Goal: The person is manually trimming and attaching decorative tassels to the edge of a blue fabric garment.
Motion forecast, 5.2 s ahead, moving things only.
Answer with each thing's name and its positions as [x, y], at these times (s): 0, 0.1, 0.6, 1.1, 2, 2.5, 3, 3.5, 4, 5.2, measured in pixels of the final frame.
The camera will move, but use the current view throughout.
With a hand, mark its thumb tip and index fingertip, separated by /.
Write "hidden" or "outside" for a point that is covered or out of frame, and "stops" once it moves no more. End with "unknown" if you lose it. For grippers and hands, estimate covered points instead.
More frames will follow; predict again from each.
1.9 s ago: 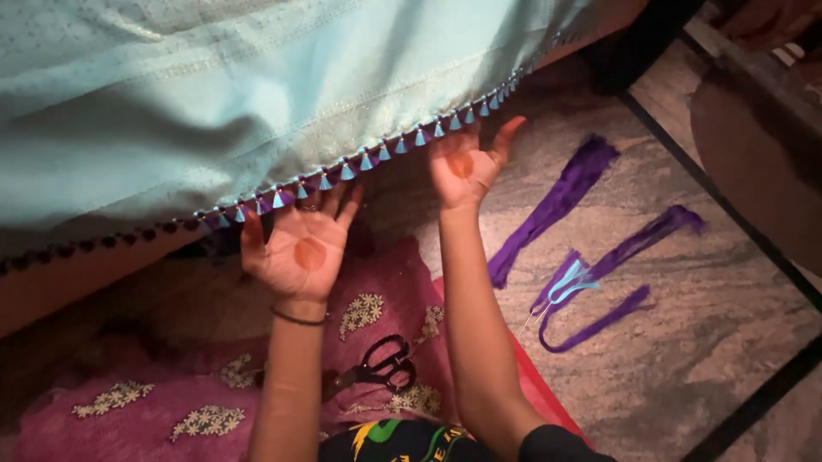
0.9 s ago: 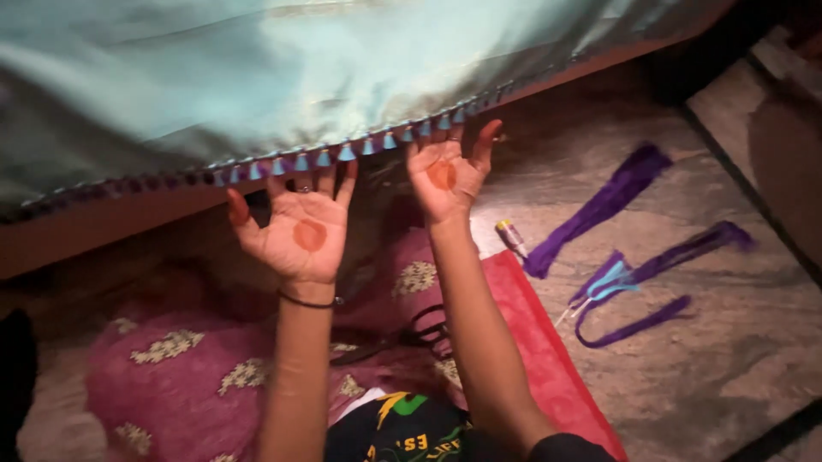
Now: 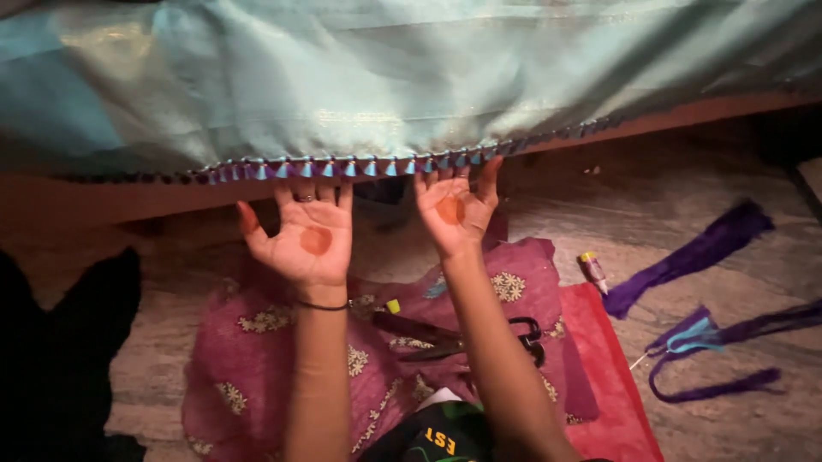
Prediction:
light blue fabric with tassels: [385, 80] [374, 77] [357, 77] [350, 80] [351, 90] [346, 90] [350, 92] [345, 93] [351, 87] [371, 75]
left hand: [237, 208]/[272, 172] [230, 210]/[267, 176] [202, 222]/[234, 179] [169, 224]/[202, 194] [60, 259]/[97, 206] [31, 271]/[70, 228] outside/[21, 233] outside/[16, 238] [118, 233]/[167, 236] [269, 194]/[314, 151]
right hand: [500, 163]/[467, 152] [487, 164]/[458, 159] [449, 157]/[422, 155] [422, 162]/[403, 165] [377, 174]/[357, 162] [379, 178]/[360, 171] [384, 179]/[365, 176] [386, 179]/[361, 169] [392, 181]/[362, 162] [463, 171]/[433, 156]

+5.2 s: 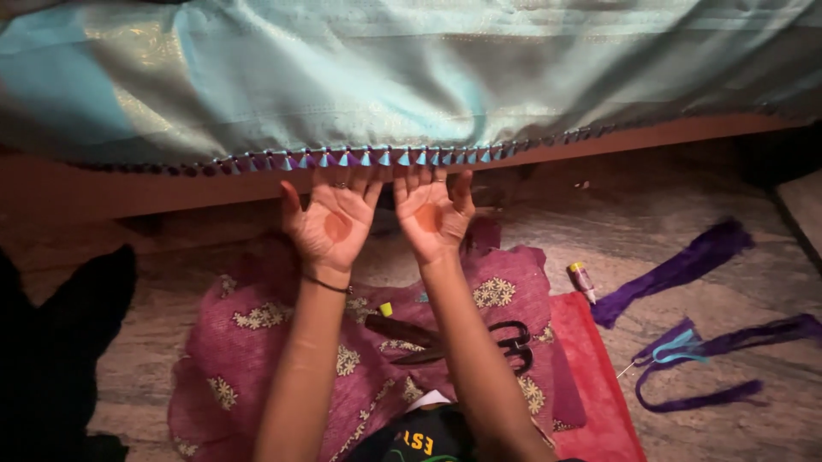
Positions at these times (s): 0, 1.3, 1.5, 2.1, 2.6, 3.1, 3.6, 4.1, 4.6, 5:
light blue fabric with tassels: [385, 77] [414, 79] [412, 82] [443, 88] [454, 96] [457, 97] [470, 99] [462, 108] [463, 110] [456, 110]
left hand: [280, 188]/[325, 148] [399, 167]/[428, 158] [401, 168]/[442, 152] [425, 171]/[466, 161] [452, 170]/[475, 193] [465, 173]/[488, 163] [450, 172]/[490, 162] [452, 173]/[497, 159] [452, 175]/[493, 170] [448, 173]/[487, 183]
right hand: [469, 175]/[440, 159] [554, 181]/[523, 164] [563, 183]/[535, 162] [591, 190]/[564, 167] [622, 193]/[596, 162] [635, 185]/[606, 163] [571, 180]/[577, 167] [540, 174]/[542, 159] [548, 188]/[554, 191] [528, 168]/[534, 153]

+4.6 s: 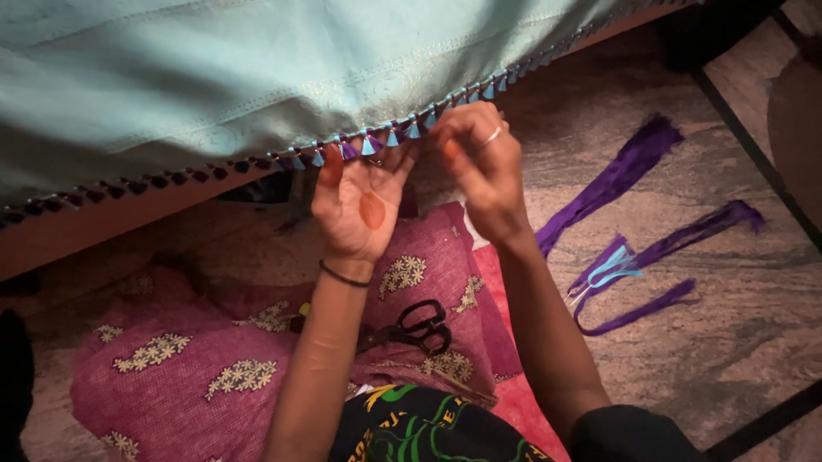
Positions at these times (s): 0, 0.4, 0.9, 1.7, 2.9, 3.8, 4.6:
light blue fabric with tassels: [315, 77] [305, 79] [303, 82] [304, 85] [289, 91] [264, 89] [276, 85]
black-handled scissors: [398, 332] [398, 332] [398, 332] [398, 332] [398, 332] [400, 326] [534, 226]
left hand: [324, 153]/[372, 139] [320, 151]/[368, 154] [319, 154]/[368, 141] [324, 152]/[379, 132] [282, 150]/[367, 143] [266, 157]/[352, 118] [218, 146]/[323, 123]
right hand: [431, 147]/[437, 150] [405, 130]/[405, 112] [431, 127]/[429, 123] [425, 114]/[428, 111] [389, 168]/[386, 157] [418, 301]/[416, 292] [555, 268]/[573, 251]

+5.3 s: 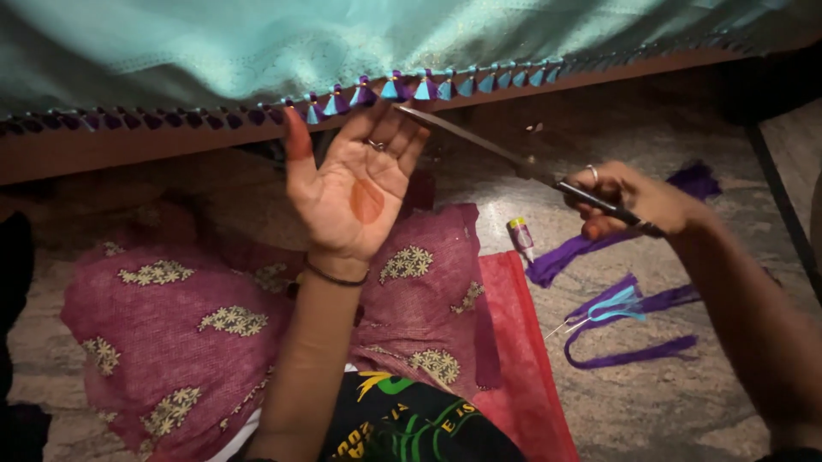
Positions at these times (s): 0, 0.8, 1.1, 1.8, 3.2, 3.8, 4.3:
light blue fabric with tassels: [353, 46] [351, 45] [363, 43] [361, 45] [330, 57] [327, 53] [304, 48]
black-handled scissors: [539, 175] [528, 149] [532, 148] [542, 155] [419, 350] [378, 382] [378, 382]
left hand: [278, 120]/[385, 107] [277, 122]/[378, 107] [277, 122]/[379, 106] [283, 122]/[383, 110] [242, 155]/[305, 122] [239, 146]/[292, 141] [159, 138]/[232, 108]
right hand: [588, 230]/[593, 216] [581, 206]/[599, 190] [578, 205]/[605, 190] [602, 208]/[614, 194] [468, 357]/[454, 345] [484, 114]/[417, 90] [469, 104]/[406, 95]

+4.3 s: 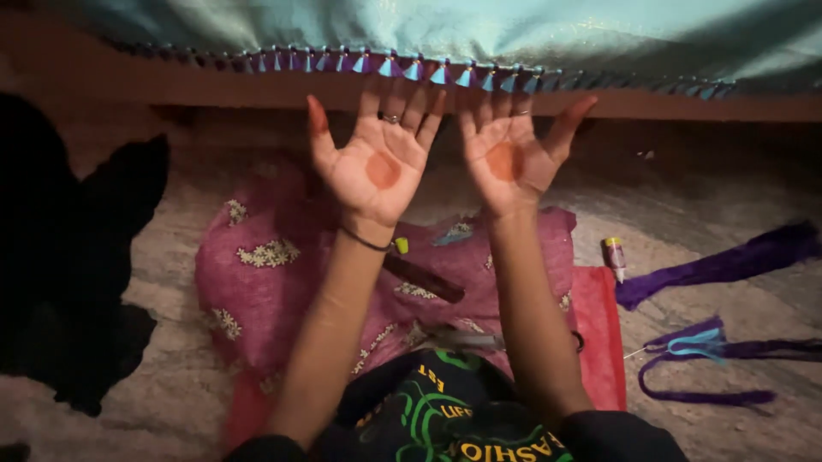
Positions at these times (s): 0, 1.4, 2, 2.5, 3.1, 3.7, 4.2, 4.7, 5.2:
light blue fabric with tassels: [450, 33] [430, 32] [430, 52] [433, 47] stops
black-handled scissors: [482, 340] [482, 340] [511, 342] [544, 310] [528, 153] [530, 129] stops
left hand: [306, 100]/[375, 81] [340, 110]/[352, 95] [377, 62]/[390, 49] [385, 56]/[386, 55] [389, 50]/[395, 55] [401, 55]/[405, 61] stops
right hand: [593, 108]/[530, 91] [458, 174]/[436, 152] [542, 357]/[547, 351] [571, 339]/[564, 320] [584, 202]/[576, 183] [588, 171]/[580, 149] [575, 164]/[575, 156] [588, 167]/[579, 161] [570, 172]/[572, 158]

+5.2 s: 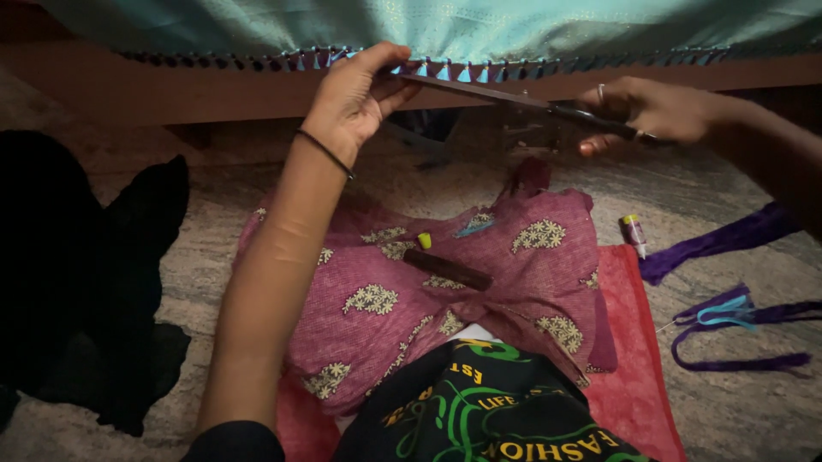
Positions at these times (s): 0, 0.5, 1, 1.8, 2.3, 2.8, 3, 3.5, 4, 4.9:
right hand: [580, 148]/[580, 135] [580, 145]/[581, 131] [581, 143]/[593, 132] [591, 148]/[598, 137] [600, 132]/[595, 131] [581, 144]/[593, 138] [584, 144]/[593, 133] [591, 141]/[592, 130] [582, 147]/[592, 137] [580, 147]/[578, 140]

